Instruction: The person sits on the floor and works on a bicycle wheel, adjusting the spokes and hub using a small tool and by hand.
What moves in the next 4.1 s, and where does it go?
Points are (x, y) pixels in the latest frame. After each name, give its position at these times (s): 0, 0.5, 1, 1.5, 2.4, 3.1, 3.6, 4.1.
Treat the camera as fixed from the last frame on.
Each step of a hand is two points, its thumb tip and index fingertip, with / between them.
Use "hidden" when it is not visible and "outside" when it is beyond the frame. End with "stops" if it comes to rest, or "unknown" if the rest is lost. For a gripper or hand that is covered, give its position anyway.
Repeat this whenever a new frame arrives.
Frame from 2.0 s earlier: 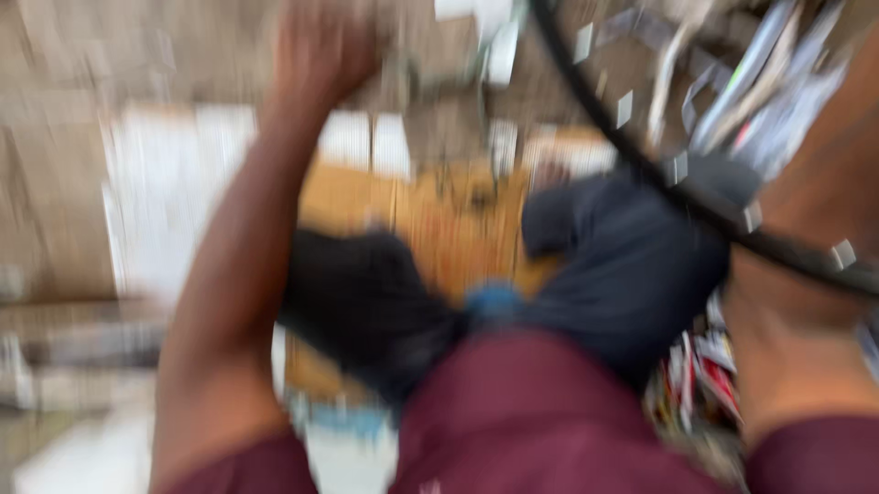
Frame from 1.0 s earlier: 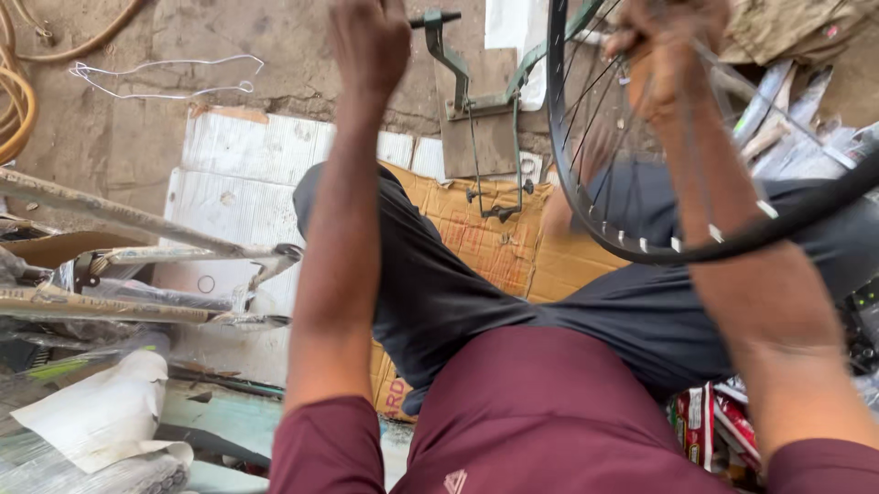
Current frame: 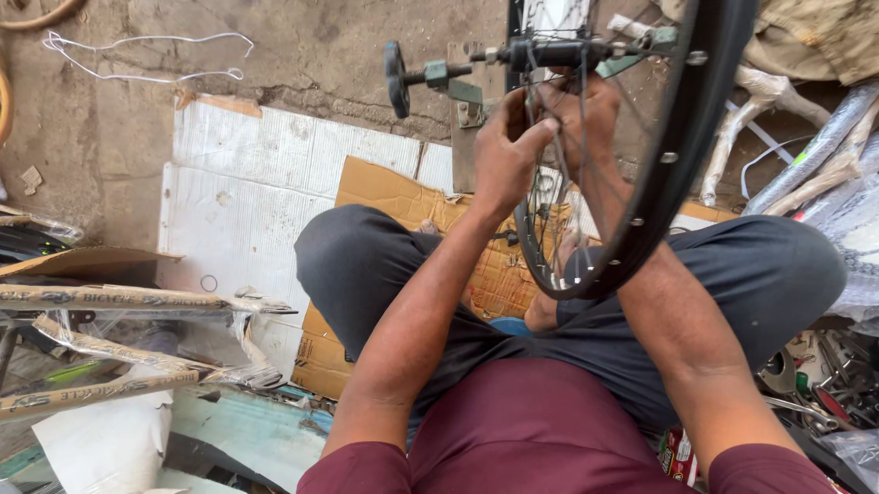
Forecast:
black spoked bicycle wheel: (597, 75) (606, 75) (593, 78) (536, 73) (512, 79) (589, 90) (581, 87) (572, 85)
left hand: (549, 124)/(532, 93) (559, 124)/(542, 93) (554, 124)/(541, 94) (525, 127)/(517, 93) (503, 116)/(514, 109) (545, 140)/(538, 107) (546, 139)/(540, 108) (541, 136)/(525, 100)

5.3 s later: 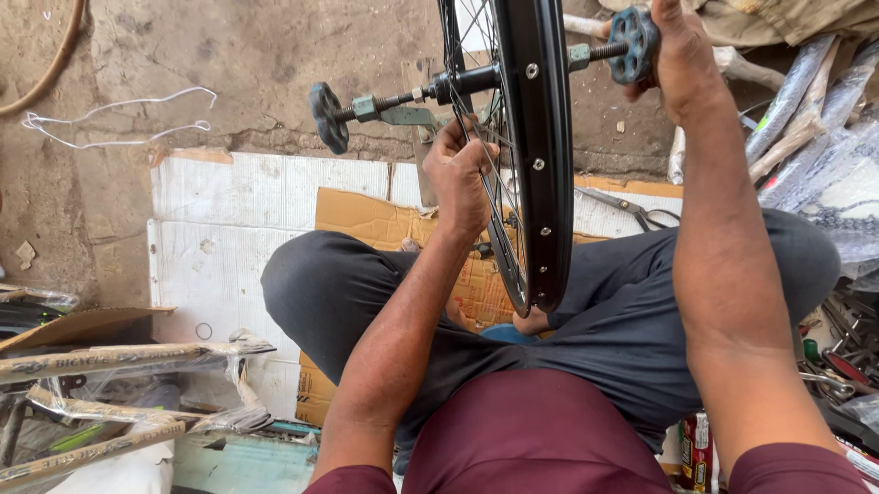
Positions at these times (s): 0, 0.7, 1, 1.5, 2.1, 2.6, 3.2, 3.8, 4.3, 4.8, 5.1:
black spoked bicycle wheel: (505, 96) (509, 92) (510, 92) (389, 127) (533, 117) (505, 92) stops
green truing stand with knobs: (470, 140) (469, 140) (468, 140) (461, 136) (480, 138) (490, 133) (477, 125) (476, 136) stops
left hand: (489, 148)/(473, 120) (488, 153)/(474, 120) (481, 151)/(475, 121) (439, 167)/(441, 139) (498, 152)/(489, 138) (338, 60)/(323, 61) (358, 24)/(344, 27) (368, 57)/(368, 50) (373, 64)/(364, 52) stops
right hand: (662, 2)/(619, 22) (662, 3)/(614, 27) (673, 1)/(617, 26) (624, 48)/(599, 58) (627, 64)/(643, 80) (608, 36)/(602, 49) (611, 68)/(615, 64) (597, 88)/(609, 82) (601, 72)/(609, 79) (610, 58)/(612, 77) (601, 89)/(616, 86)

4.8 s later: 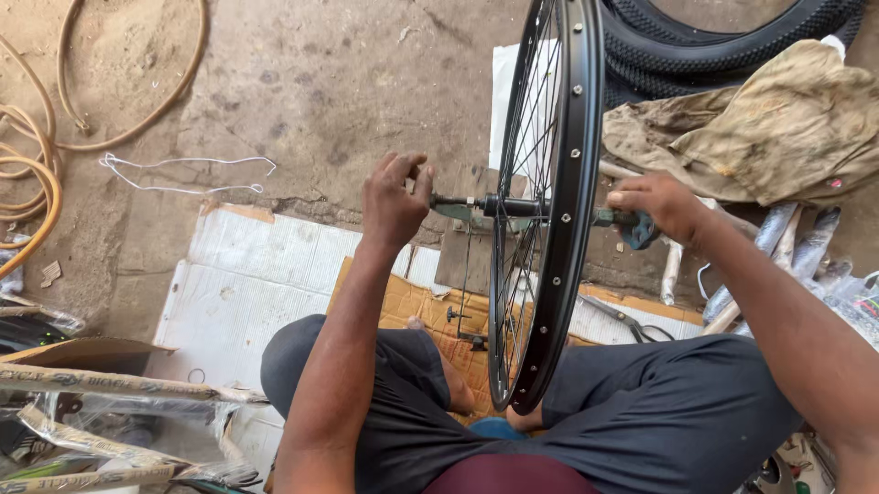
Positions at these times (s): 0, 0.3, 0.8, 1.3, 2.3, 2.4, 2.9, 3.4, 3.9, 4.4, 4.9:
black spoked bicycle wheel: (538, 206) (538, 206) (538, 206) (538, 206) (538, 206) (538, 206) (538, 206) (533, 206) (519, 198) (501, 219) (511, 218)
left hand: (427, 169)/(423, 159) (425, 172)/(422, 161) (423, 171)/(420, 160) (422, 169)/(420, 161) (427, 164)/(418, 172) (428, 162)/(418, 167) (435, 171)/(414, 150) (519, 66)/(545, 34) (468, 315)/(475, 342) (470, 364)/(474, 350) (483, 382)/(484, 353)
right hand: (615, 193)/(615, 207) (607, 216)/(618, 215) (608, 201)/(615, 208) (603, 200)/(613, 208) (595, 227)/(610, 210) (601, 221)/(615, 209) (611, 175)/(619, 172) (554, 207)/(555, 196) (563, 196)/(556, 196) (567, 208)/(562, 200) (555, 296)/(548, 288)

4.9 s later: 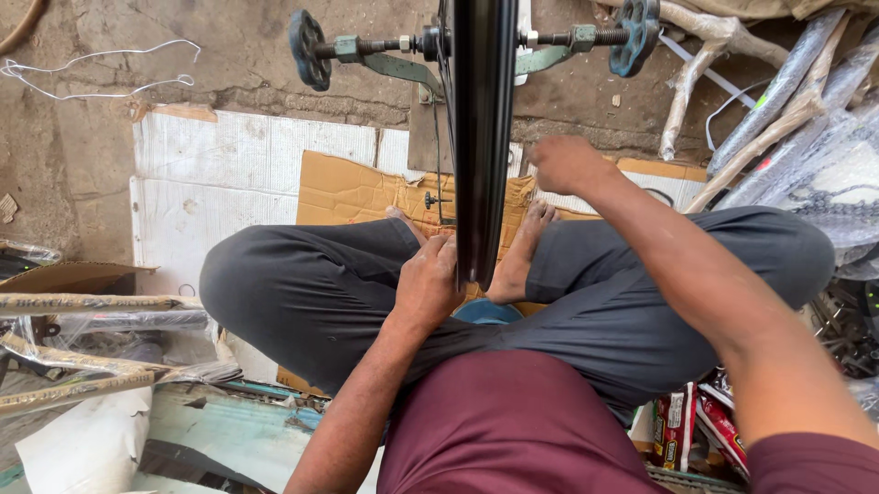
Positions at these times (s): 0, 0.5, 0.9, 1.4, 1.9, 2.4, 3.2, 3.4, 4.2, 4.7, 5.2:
black spoked bicycle wheel: (481, 75) (465, 82) (479, 72) (455, 68) (449, 76) (435, 89) (417, 117) (415, 116) (421, 116) (442, 42) (464, 43)
small round metal spoke wrench: (504, 158) (503, 158) (515, 157) (536, 156) (587, 144) (504, 191) (468, 218) (463, 218) (475, 183) (470, 188) hidden
left hand: (461, 266)/(459, 237) (462, 268)/(457, 244) (456, 259)/(457, 234) (455, 260)/(454, 254) (462, 262)/(452, 251) (438, 158)/(443, 151) (471, 162)/(463, 137) (466, 179)/(454, 167) (483, 222)/(449, 226) (480, 233)/(474, 217) (464, 245)/(475, 236)
right hand: (539, 167)/(532, 159) (505, 178)/(499, 168) (524, 155)/(523, 148) (537, 159)/(534, 142) (575, 142)/(574, 117) (505, 184)/(503, 164) (472, 211)/(466, 200) (471, 215)/(464, 205) (477, 181)/(479, 172) (467, 185)/(461, 179) (475, 186)/(476, 190)

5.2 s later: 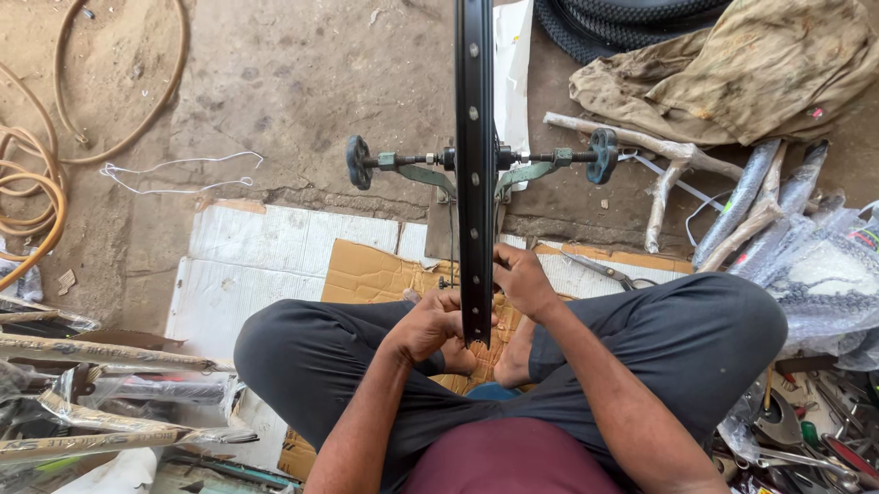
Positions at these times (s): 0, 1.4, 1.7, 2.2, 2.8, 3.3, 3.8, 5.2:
left hand: (474, 320)/(484, 313) (468, 281)/(472, 278) (473, 287)/(476, 287) (472, 287)/(473, 282) (480, 270)/(476, 262) (466, 277)/(478, 287) (482, 297)/(481, 299) (492, 304)/(479, 282)
right hand: (484, 270)/(485, 274) (475, 292)/(480, 301) (471, 294)/(479, 293) (468, 293)/(476, 290) (484, 276)/(485, 266) (478, 297)/(479, 291) (485, 276)/(484, 277) (473, 289)/(477, 283)

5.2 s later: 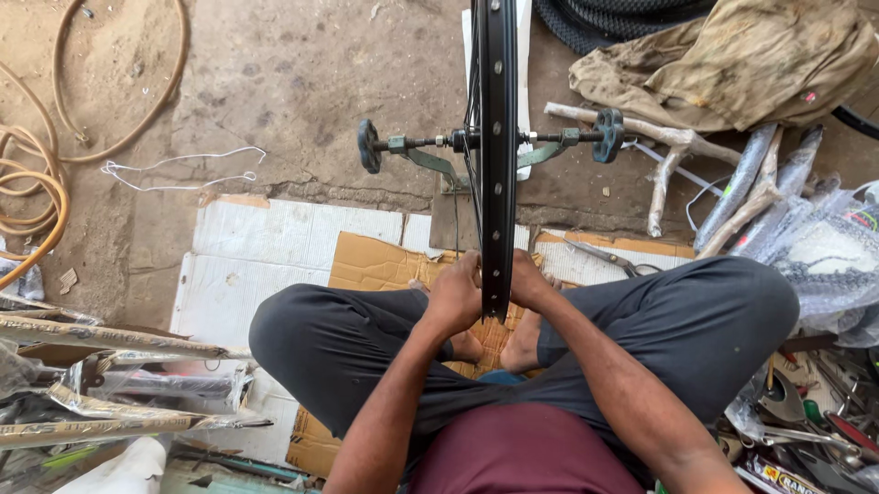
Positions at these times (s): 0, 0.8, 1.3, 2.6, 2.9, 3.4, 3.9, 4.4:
black spoked bicycle wheel: (494, 140) (492, 142) (491, 141) (467, 144) (474, 138) (474, 142) (481, 140) (500, 125)
left hand: (499, 288)/(486, 268) (494, 290)/(491, 272) (474, 274)/(486, 276) (482, 237)/(482, 233) (477, 236)/(477, 246) (492, 284)/(486, 285) (469, 299)/(478, 304) (493, 163)/(481, 123)
right hand: (479, 276)/(483, 270) (501, 295)/(498, 284) (491, 283)/(490, 278) (483, 260)/(482, 244) (479, 272)/(481, 265) (499, 255)/(494, 253) (481, 272)/(485, 261) (519, 141)/(477, 99)

